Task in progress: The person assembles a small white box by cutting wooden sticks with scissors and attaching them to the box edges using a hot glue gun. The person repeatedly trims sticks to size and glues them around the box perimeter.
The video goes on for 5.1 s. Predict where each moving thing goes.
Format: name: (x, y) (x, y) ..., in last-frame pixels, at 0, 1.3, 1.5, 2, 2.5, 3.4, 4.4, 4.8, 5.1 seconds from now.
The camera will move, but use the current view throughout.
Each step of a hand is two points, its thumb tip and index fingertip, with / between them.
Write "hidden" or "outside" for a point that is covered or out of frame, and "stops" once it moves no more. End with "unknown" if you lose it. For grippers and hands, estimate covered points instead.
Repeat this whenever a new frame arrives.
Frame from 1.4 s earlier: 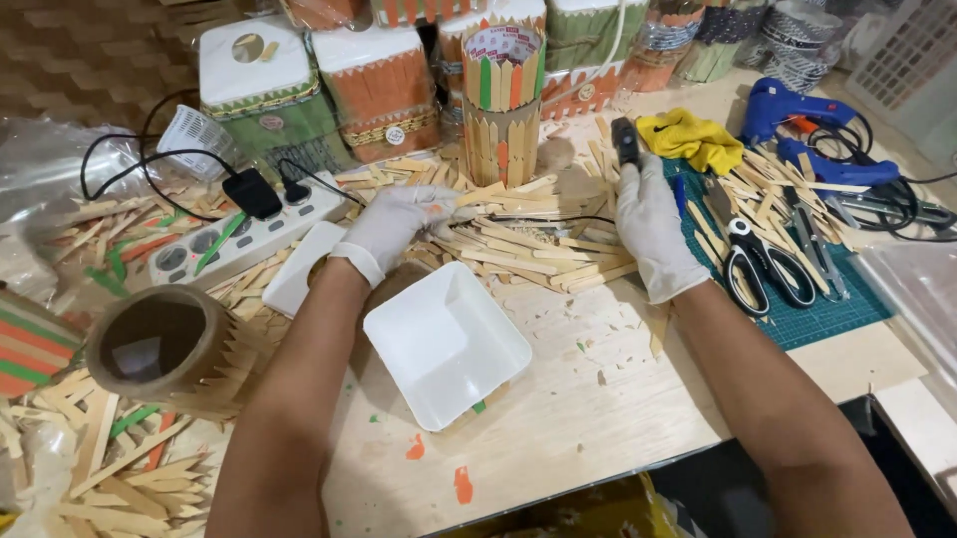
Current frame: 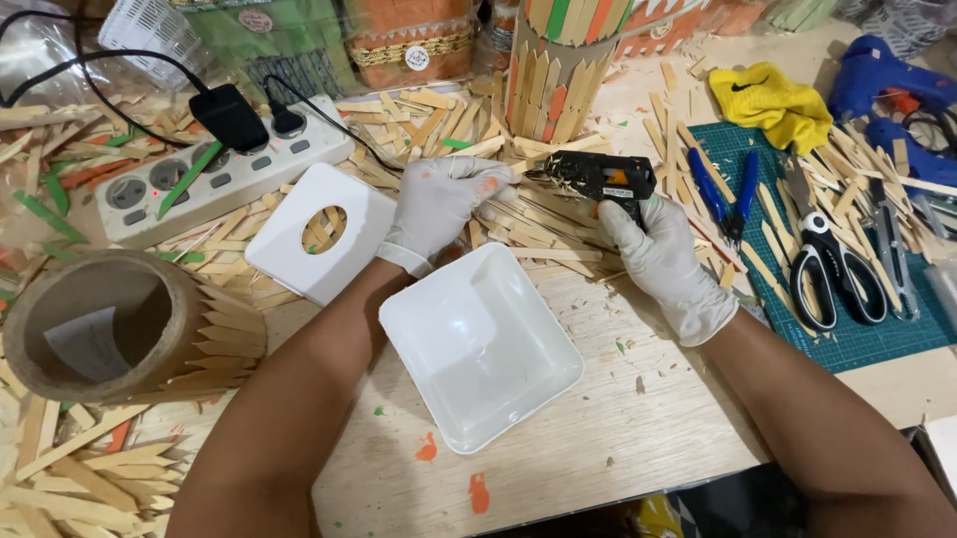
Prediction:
black hot glue gun: (601, 176) (594, 183) (591, 186) (637, 141) (666, 199) stops
white square plastic box: (480, 347) (480, 347) (480, 347) (480, 347) (480, 347) (488, 329) (533, 367) stops
short wooden craft stick: (511, 170) (516, 173) (518, 172) (516, 159) (522, 203) (679, 416) (557, 410) (568, 422) (575, 420)
left hand: (509, 183)/(511, 169) (513, 185)/(513, 171) (514, 182)/(515, 175) (498, 168)/(501, 167) (491, 206)/(480, 215) (534, 416)/(526, 369) (544, 439)/(545, 398) (550, 423)/(549, 398) (556, 419)/(550, 393)
right hand: (604, 205)/(607, 222) (579, 203)/(589, 189) (579, 209)/(595, 202) (640, 173)/(663, 147) (587, 242)/(608, 213) (673, 445)/(691, 442) (571, 451)/(583, 450) (577, 454)/(594, 465) (582, 455)/(600, 470)

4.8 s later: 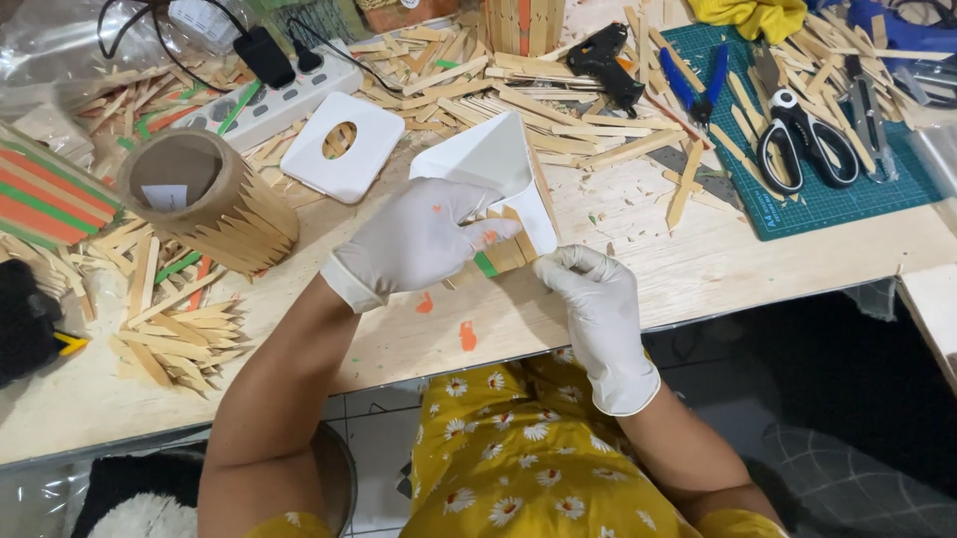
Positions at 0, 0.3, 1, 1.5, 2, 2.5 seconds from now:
left hand: (501, 231)/(506, 223) (506, 229)/(507, 220) (519, 233)/(521, 224) (519, 233)/(520, 208) (512, 236)/(517, 218) (523, 235)/(485, 257)

